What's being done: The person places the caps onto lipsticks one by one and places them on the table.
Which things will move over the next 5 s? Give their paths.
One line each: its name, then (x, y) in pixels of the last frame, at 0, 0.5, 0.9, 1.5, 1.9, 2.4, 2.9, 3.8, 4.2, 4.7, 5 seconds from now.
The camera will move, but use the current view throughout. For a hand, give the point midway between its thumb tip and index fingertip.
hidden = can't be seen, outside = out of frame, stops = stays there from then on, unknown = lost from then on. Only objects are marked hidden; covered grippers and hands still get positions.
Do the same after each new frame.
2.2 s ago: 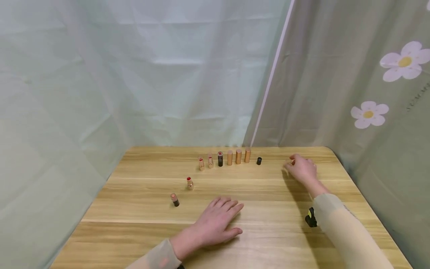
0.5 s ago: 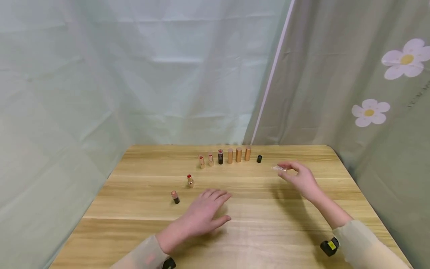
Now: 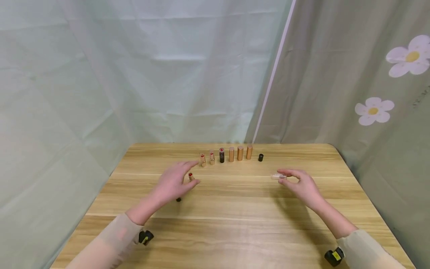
clear lipstick cap: (278, 176) (281, 178) (280, 180) (281, 182) (280, 182) (278, 180) (277, 179) (261, 183) (255, 185) (250, 186) (250, 187)
gold lipstick with red tip: (191, 178) (191, 178) (191, 178) (192, 179) (189, 174) (189, 165) (209, 169) (235, 183) (240, 186) stops
left hand: (192, 172) (180, 169) (182, 180) (184, 184) (182, 178) (181, 169) (200, 174) (223, 186) (228, 188) (232, 188) (233, 189)
right hand: (272, 176) (274, 178) (274, 180) (274, 183) (273, 183) (271, 181) (270, 181) (254, 184) (247, 187) (243, 188) (242, 189)

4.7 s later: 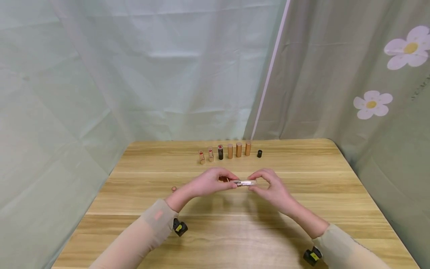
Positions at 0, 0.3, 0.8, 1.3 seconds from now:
clear lipstick cap: (249, 182) (248, 183) (245, 183) (223, 165)
gold lipstick with red tip: (240, 183) (240, 184) (240, 184) (218, 169)
left hand: (231, 185) (231, 186) (232, 185) (210, 173)
right hand: (242, 185) (240, 186) (236, 184) (247, 169)

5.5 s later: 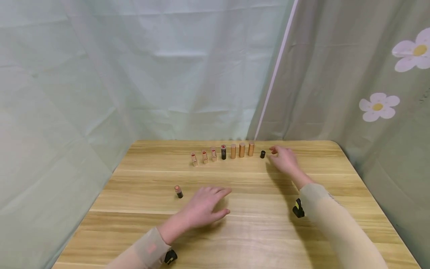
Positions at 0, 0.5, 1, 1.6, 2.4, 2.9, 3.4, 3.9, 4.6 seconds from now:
black lipstick cap: (263, 154) (263, 153) (265, 151) (267, 158) (283, 172) (285, 173) (282, 176) (279, 174) (270, 176)
black lipstick with coral tip: (179, 193) (179, 193) (179, 193) (179, 193) (179, 193) (179, 193) (179, 193) (187, 187) (214, 184)
left hand: (224, 201) (220, 207) (217, 207) (207, 198) (186, 181) (165, 188) (173, 195) (181, 189) (208, 186)
right hand: (263, 152) (256, 152) (257, 152) (260, 158) (276, 170) (279, 172) (276, 174) (272, 173) (263, 176)

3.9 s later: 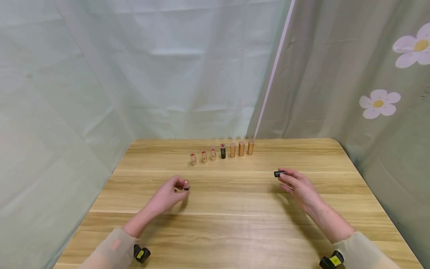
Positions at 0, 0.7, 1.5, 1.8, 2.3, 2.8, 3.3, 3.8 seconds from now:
black lipstick cap: (279, 173) (269, 175) (247, 184) (245, 185) (244, 186) (233, 187) (188, 162) (182, 157)
black lipstick with coral tip: (186, 188) (213, 184) (230, 187) (230, 187) (232, 189) (229, 196) (189, 170) (185, 164)
left hand: (181, 189) (207, 186) (224, 188) (225, 189) (227, 193) (223, 195) (182, 171) (177, 164)
right hand: (272, 172) (262, 175) (239, 184) (237, 185) (235, 185) (241, 176) (277, 167) (284, 168)

